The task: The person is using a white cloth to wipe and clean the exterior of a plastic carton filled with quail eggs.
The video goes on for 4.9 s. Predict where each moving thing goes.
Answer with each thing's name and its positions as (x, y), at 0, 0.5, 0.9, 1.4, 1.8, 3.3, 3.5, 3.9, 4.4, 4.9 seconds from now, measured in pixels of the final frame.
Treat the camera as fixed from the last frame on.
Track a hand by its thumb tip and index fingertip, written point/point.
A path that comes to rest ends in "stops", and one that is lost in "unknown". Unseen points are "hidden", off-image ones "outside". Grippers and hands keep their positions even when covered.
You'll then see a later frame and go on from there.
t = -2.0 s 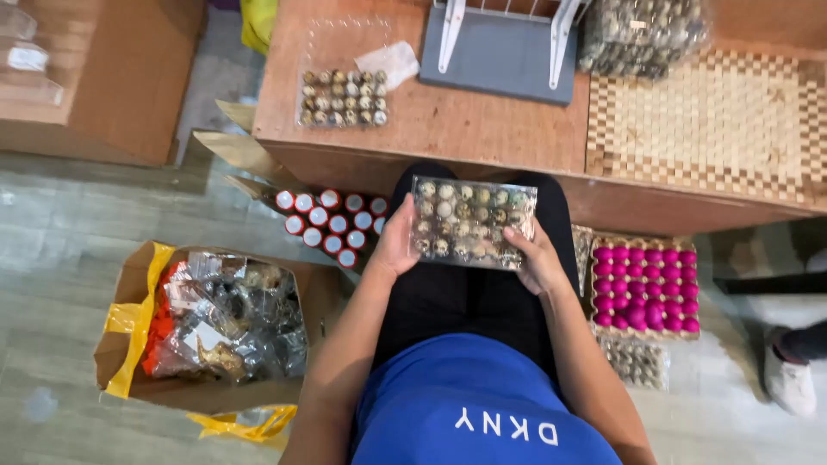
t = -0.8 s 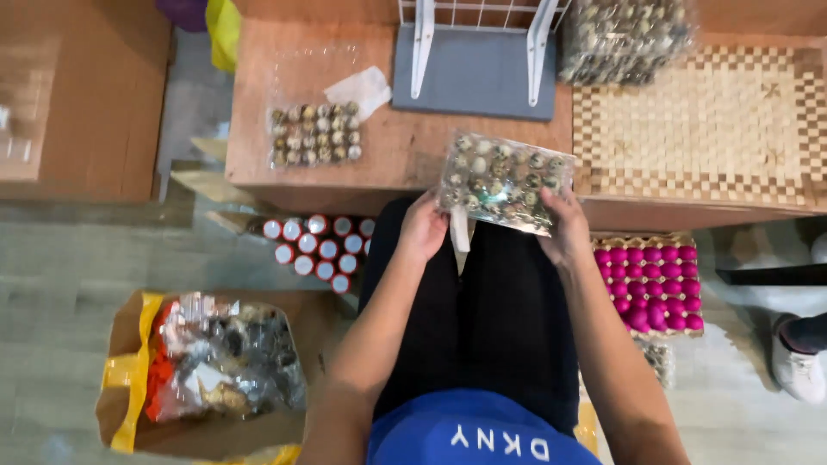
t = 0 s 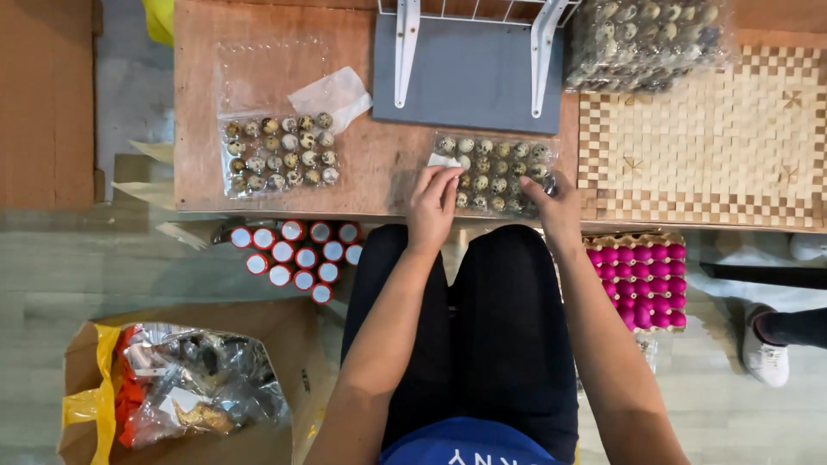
crumpled white wiping cloth: (443, 163) (484, 194) (451, 190) (481, 216) (490, 217) (511, 210) (509, 208) (505, 222) (500, 224) (477, 223)
left hand: (456, 177)/(463, 171) (481, 207)/(482, 197) (461, 252)/(459, 226) (402, 261)/(405, 246) outside unknown
right hand: (511, 178)/(529, 172) (482, 215)/(482, 197) (475, 199)/(466, 175) (496, 219)/(490, 215) (506, 210)/(499, 208) (523, 202)/(517, 199) (521, 205)/(517, 202) (518, 216)/(511, 210) (509, 216)/(507, 213) (482, 217)/(481, 219)

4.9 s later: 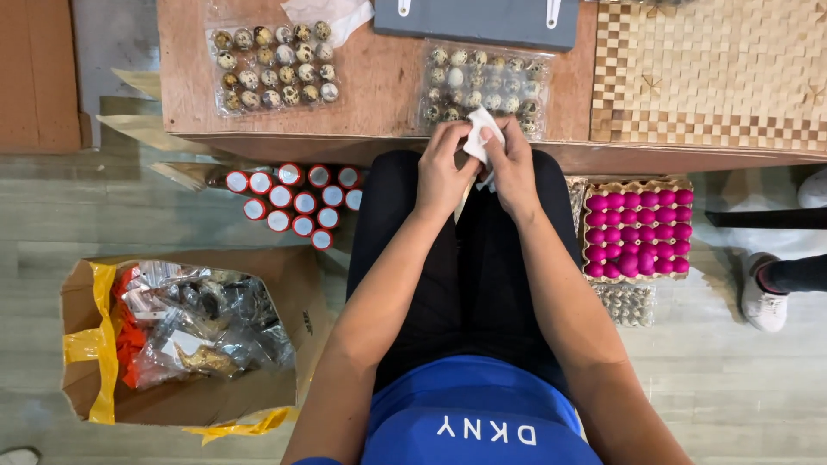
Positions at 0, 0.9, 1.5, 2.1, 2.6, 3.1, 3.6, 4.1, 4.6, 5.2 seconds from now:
crumpled white wiping cloth: (482, 137) (497, 170) (500, 158) (501, 168) (494, 168) (495, 169) (492, 170) (495, 168) (490, 173) (483, 171)
single quail egg: (465, 139) (481, 135) (477, 136) (480, 144) (480, 140) (484, 141) (478, 142) (486, 143) (347, 120) (236, 51)
left hand: (480, 147)/(475, 131) (486, 145)/(483, 119) (482, 148)/(476, 122) (487, 154)/(474, 138) (487, 149)/(483, 127) (488, 149)/(488, 125) (487, 149)/(485, 122) (493, 153)/(489, 121) (351, 122)/(339, 108) (243, 60)/(232, 41)

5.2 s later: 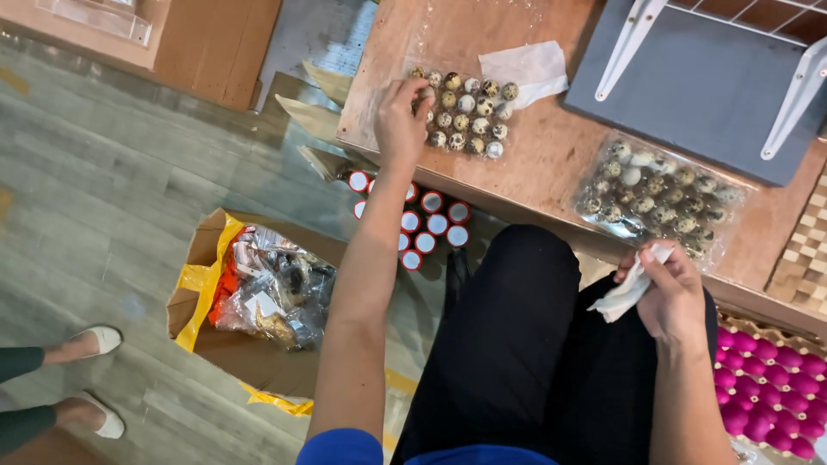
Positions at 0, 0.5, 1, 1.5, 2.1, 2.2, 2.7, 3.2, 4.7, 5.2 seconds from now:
crumpled white wiping cloth: (629, 287) (630, 285) (631, 285) (629, 284) (627, 284) (627, 286) (604, 274) (509, 162) (512, 125) hidden
left hand: (429, 101)/(428, 84) (423, 97)/(432, 95) (427, 93)/(435, 94) (432, 94)/(416, 98) (434, 93)/(412, 88) (423, 90)/(416, 87) (424, 97)/(421, 91) (417, 86)/(415, 89) (411, 82)/(421, 79) (423, 73)/(419, 86)
right hand: (642, 255)/(643, 255) (643, 255)/(644, 254) (644, 256)/(645, 255) (641, 255)/(643, 254) (640, 254)/(643, 255) (640, 253)/(644, 256) (610, 241)/(614, 238) (487, 111)/(486, 113) (435, 101)/(441, 85) (440, 104)/(443, 94)

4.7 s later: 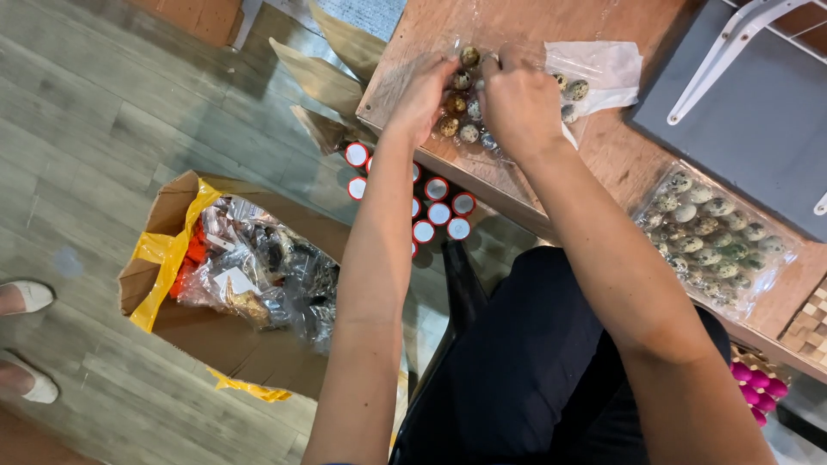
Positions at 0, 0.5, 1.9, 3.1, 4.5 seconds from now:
crumpled white wiping cloth: (567, 136) hidden (536, 149) (536, 157) (554, 202)
left hand: (456, 63)/(465, 58) (479, 57)/(468, 71) (477, 86)/(474, 79) (477, 84)/(478, 77) (482, 79)/(477, 63)
right hand: (482, 91)/(493, 73) (490, 97)/(497, 87) (506, 87)/(493, 82) (492, 77)/(495, 70) (562, 134)/(557, 123)

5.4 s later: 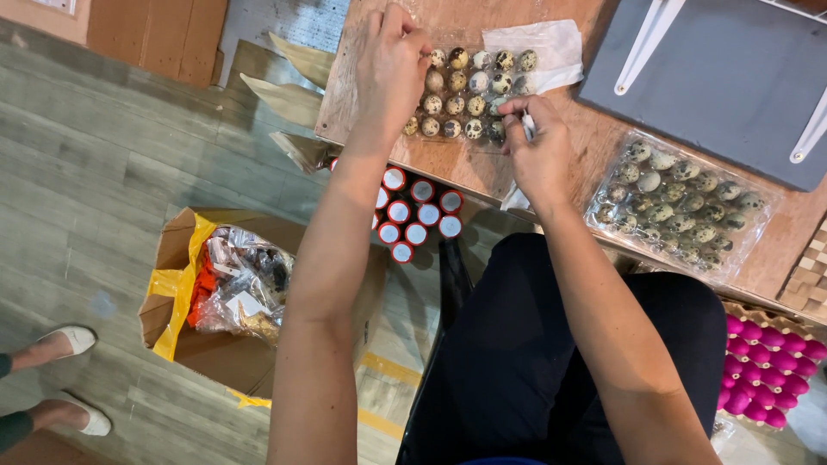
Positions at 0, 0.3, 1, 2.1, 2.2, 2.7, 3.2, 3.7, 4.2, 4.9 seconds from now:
crumpled white wiping cloth: (517, 190) (517, 190) (527, 201) (524, 198) (523, 198) (523, 199) (523, 199) (525, 198) (532, 203) (535, 197)
left hand: (431, 60)/(426, 52) (430, 53)/(427, 58) (437, 41)/(444, 45) (435, 59)/(435, 47) (434, 60)/(434, 45) (429, 51)/(433, 50) (398, 3)/(393, 8) (401, 20)/outside (414, 94)/(406, 87) (411, 110)/(400, 105)
right hand: (510, 117)/(499, 115) (511, 118)/(499, 115) (540, 131)/(532, 124) (542, 137)/(534, 129) (542, 137)/(534, 130) (543, 141)/(533, 130) (544, 141)/(535, 131) (552, 133)/(549, 114) (546, 118)/(540, 126) (525, 120)/(532, 128)

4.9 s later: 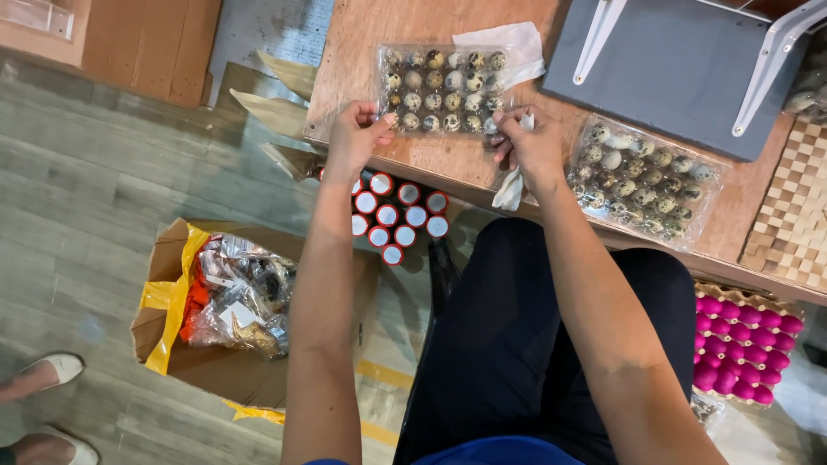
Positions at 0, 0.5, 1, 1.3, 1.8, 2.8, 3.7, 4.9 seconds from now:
crumpled white wiping cloth: (510, 185) (509, 183) (512, 184) (509, 183) (505, 181) (512, 121) (494, 199) (526, 170)
left hand: (391, 113)/(381, 109) (382, 117)/(379, 107) (383, 123)/(382, 110) (384, 122)/(382, 107) (447, 119)/(386, 116) (444, 124)/(406, 135) (434, 115)/(409, 128) (382, 118)/(385, 119)
right hand: (495, 114)/(502, 121) (495, 111)/(505, 120) (498, 117)/(503, 118) (495, 128)/(504, 113) (494, 126)/(509, 109) (491, 118)/(501, 113) (498, 130)/(502, 127) (502, 110)/(510, 106)

